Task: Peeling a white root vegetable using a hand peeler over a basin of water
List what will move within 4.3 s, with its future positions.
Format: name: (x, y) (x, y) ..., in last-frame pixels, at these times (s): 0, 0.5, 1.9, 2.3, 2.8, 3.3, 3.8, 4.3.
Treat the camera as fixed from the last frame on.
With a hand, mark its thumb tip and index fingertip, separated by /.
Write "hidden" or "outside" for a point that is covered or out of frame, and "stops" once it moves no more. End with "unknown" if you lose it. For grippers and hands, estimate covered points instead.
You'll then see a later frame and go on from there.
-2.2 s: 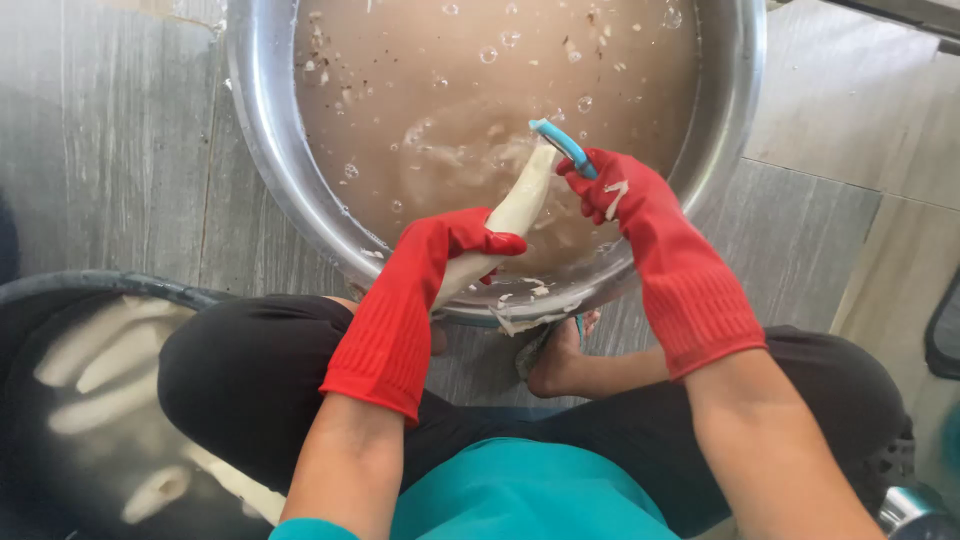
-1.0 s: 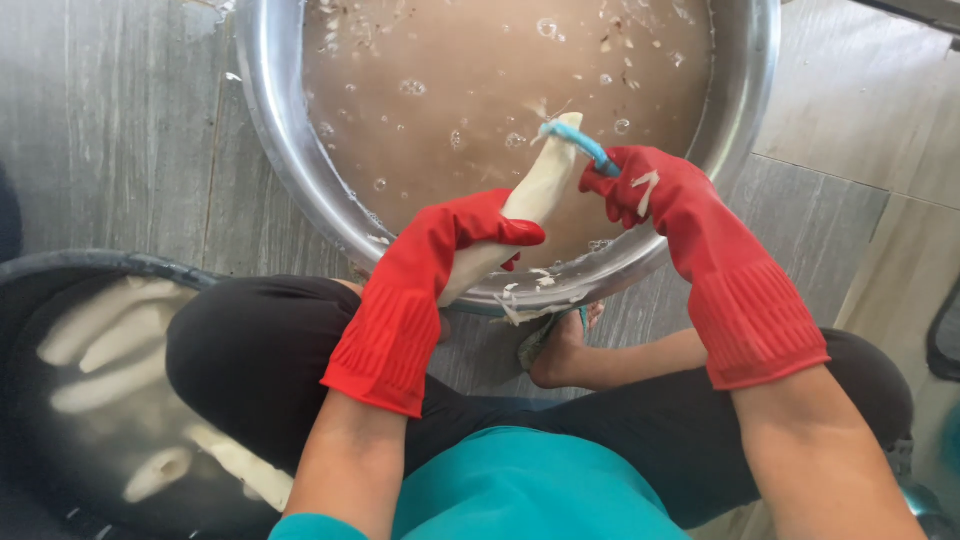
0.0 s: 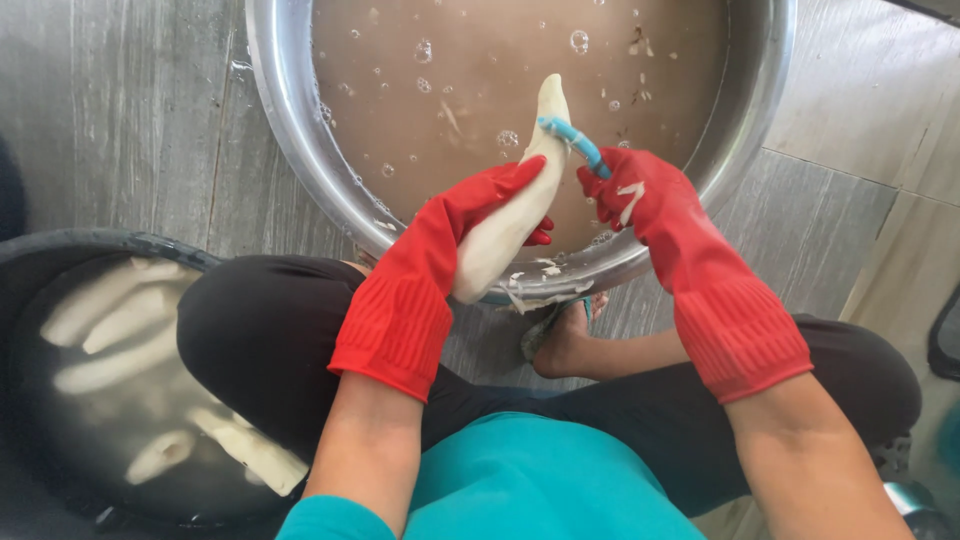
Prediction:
long white root vegetable: (525, 195) (531, 207) (494, 218) (542, 211) (535, 162) (533, 147) (488, 157) (489, 225)
blue hand peeler: (578, 143) (587, 137) (561, 162) (599, 117) (625, 103) (605, 91) (489, 139) (549, 191)
left hand: (545, 161)/(545, 193) (523, 158)/(552, 205) (517, 201)/(476, 195) (554, 232)/(527, 203) (538, 205)/(512, 178) (554, 135)/(528, 114) (488, 134)/(498, 127) (475, 173)/(483, 198)
right hand: (587, 186)/(589, 195) (592, 188)/(591, 196) (534, 170)/(532, 158) (556, 121)/(568, 102) (585, 101)/(590, 112) (573, 88)/(578, 70) (501, 174)/(506, 125) (490, 214)/(482, 181)

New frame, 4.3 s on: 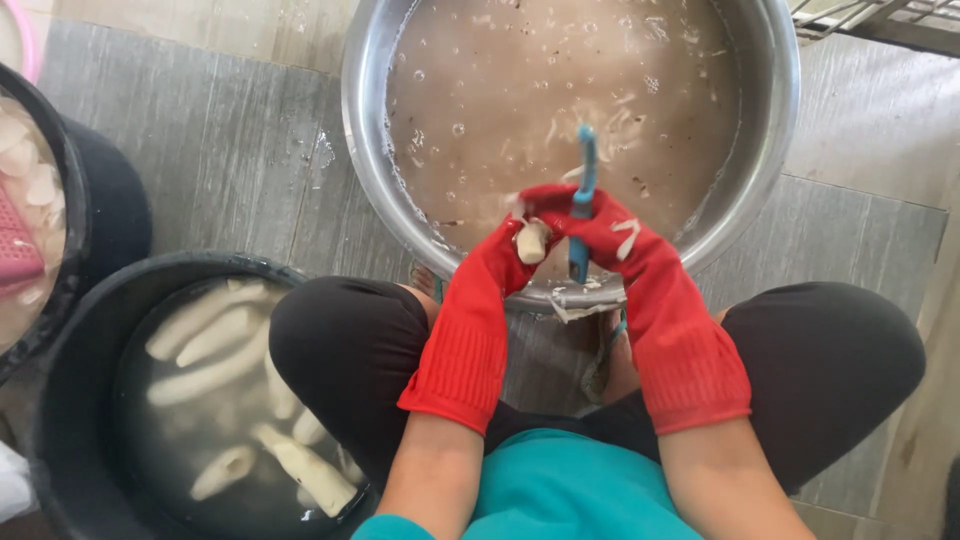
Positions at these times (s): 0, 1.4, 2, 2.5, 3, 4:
long white root vegetable: (531, 240) (506, 239) (541, 200) (536, 208) (567, 188) (559, 211)
blue hand peeler: (583, 192) (573, 209) (619, 134) (627, 141) (613, 138) (650, 189)
left hand: (519, 194)/(526, 217) (496, 263)/(490, 253) (532, 216)/(506, 223) (544, 199)/(535, 201) (528, 210)/(516, 197) (486, 186)/(482, 195)
right hand: (533, 213)/(526, 187) (558, 223)/(550, 214) (589, 147)/(591, 132) (602, 157)/(607, 147) (601, 166)/(608, 156) (608, 186)/(623, 211)

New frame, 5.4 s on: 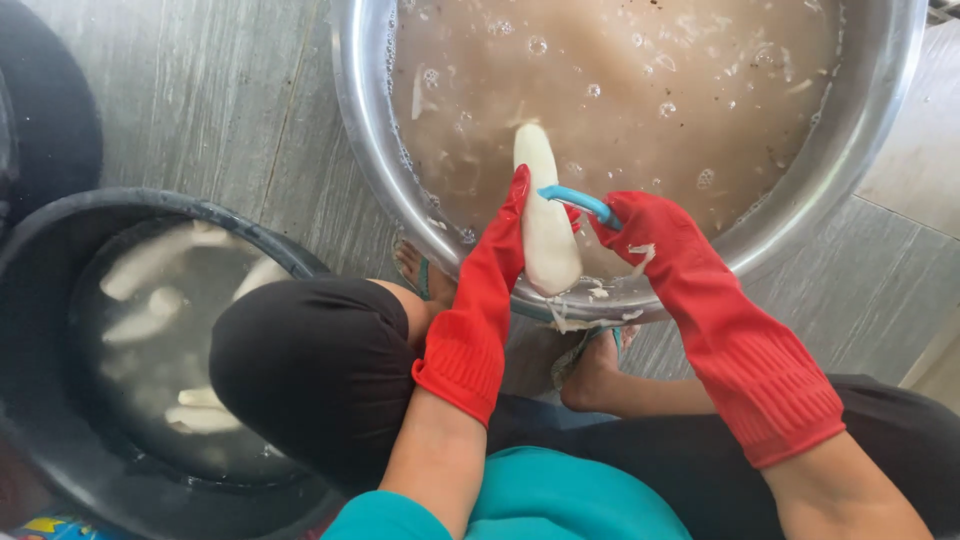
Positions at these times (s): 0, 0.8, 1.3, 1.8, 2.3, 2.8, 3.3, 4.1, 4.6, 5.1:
long white root vegetable: (545, 210) (582, 227) (587, 237) (596, 250) (542, 236) (564, 225) (577, 237) (580, 256) (571, 249) (550, 207)
blue hand peeler: (582, 202) (613, 184) (628, 167) (660, 154) (612, 167) (573, 187) (626, 172) (636, 178) (620, 174) (614, 192)
left hand: (530, 175)/(561, 194) (585, 231)/(610, 220) (590, 232)/(603, 240) (606, 255)/(605, 235) (561, 224)/(543, 214) (571, 211)/(585, 218) (588, 228)/(600, 247) (610, 268)/(598, 232) (605, 277)/(588, 244) (572, 253)/(552, 221)
right hand: (601, 225)/(607, 216) (614, 215)/(628, 214) (607, 224)/(619, 224) (652, 193)/(666, 196) (595, 193)/(601, 195) (598, 207)/(609, 204) (616, 213)/(625, 215) (645, 215)/(651, 219) (623, 219)/(625, 219) (578, 200)/(584, 192)

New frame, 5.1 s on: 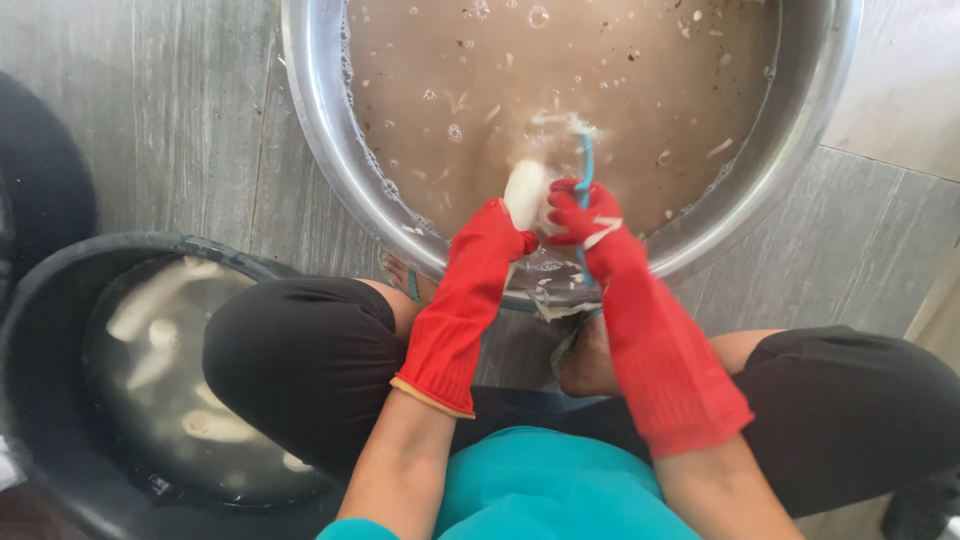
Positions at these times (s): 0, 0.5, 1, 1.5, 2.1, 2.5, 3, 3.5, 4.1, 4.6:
long white root vegetable: (522, 202) (581, 225) (548, 226) (533, 206) (593, 185) (512, 166) (531, 162) (543, 176) (554, 180) (567, 205)
blue hand peeler: (585, 180) (645, 157) (654, 143) (656, 154) (748, 25) (559, 186) (555, 179) (555, 177) (595, 127) (656, 117)
left hand: (548, 245)/(527, 216) (552, 301)/(538, 259) (524, 273)/(501, 244) (523, 196)/(521, 262) (582, 223)/(608, 247) (497, 146)/(549, 169) (502, 157)/(564, 177) (501, 161)/(561, 185) (523, 178)/(577, 222) (550, 223)/(580, 238)
right hand: (550, 192)/(556, 183) (606, 156)/(599, 140) (611, 162)/(624, 172) (635, 133)/(636, 126) (703, 45)/(702, 58) (568, 230)/(577, 190) (573, 222)/(581, 192) (582, 209)/(591, 179) (609, 165)/(625, 142) (645, 164)/(666, 156)

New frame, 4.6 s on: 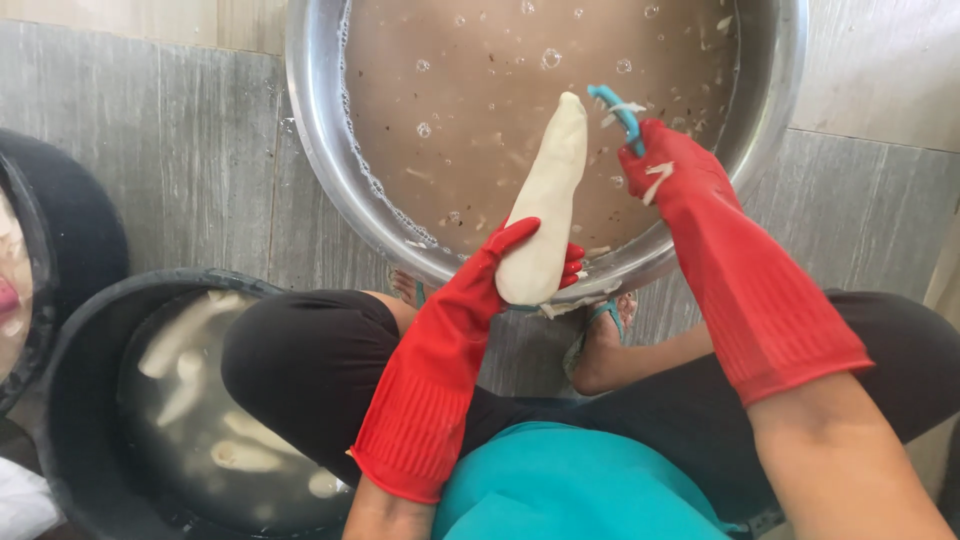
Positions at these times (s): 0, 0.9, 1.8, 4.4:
long white root vegetable: (547, 201) (530, 206) (543, 223) (202, 397)
blue hand peeler: (622, 116) (561, 147) (599, 156) (643, 171)
left hand: (533, 219)/(565, 232) (540, 227)/(545, 209) (571, 262)/(537, 205) (296, 381)/(304, 385)
right hand: (619, 158)/(638, 150) (579, 167)/(589, 153) (584, 131)/(577, 136) (640, 207)/(638, 191)

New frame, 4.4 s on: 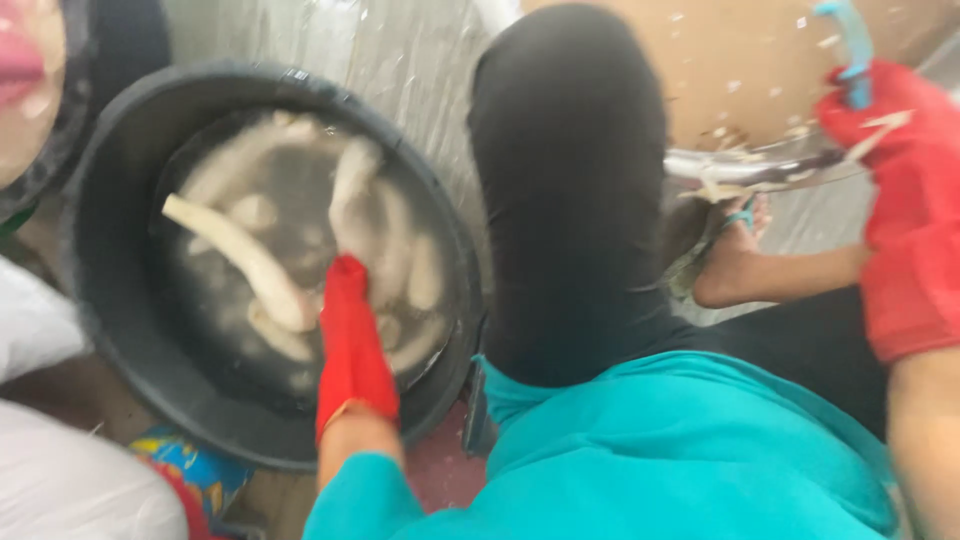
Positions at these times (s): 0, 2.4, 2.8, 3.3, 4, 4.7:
blue hand peeler: (854, 48) hidden hidden outside (833, 6) outside
short white root piece with brown spots: hidden hidden outside outside (732, 58) (727, 35)
left hand: (345, 256)/(349, 264) (587, 91)/(560, 99) outside (683, 41)/outside (724, 21)/(678, 64) (660, 49)/(623, 34)
right hand: (831, 97)/(830, 78) outside outside outside outside (727, 35)/(729, 27)

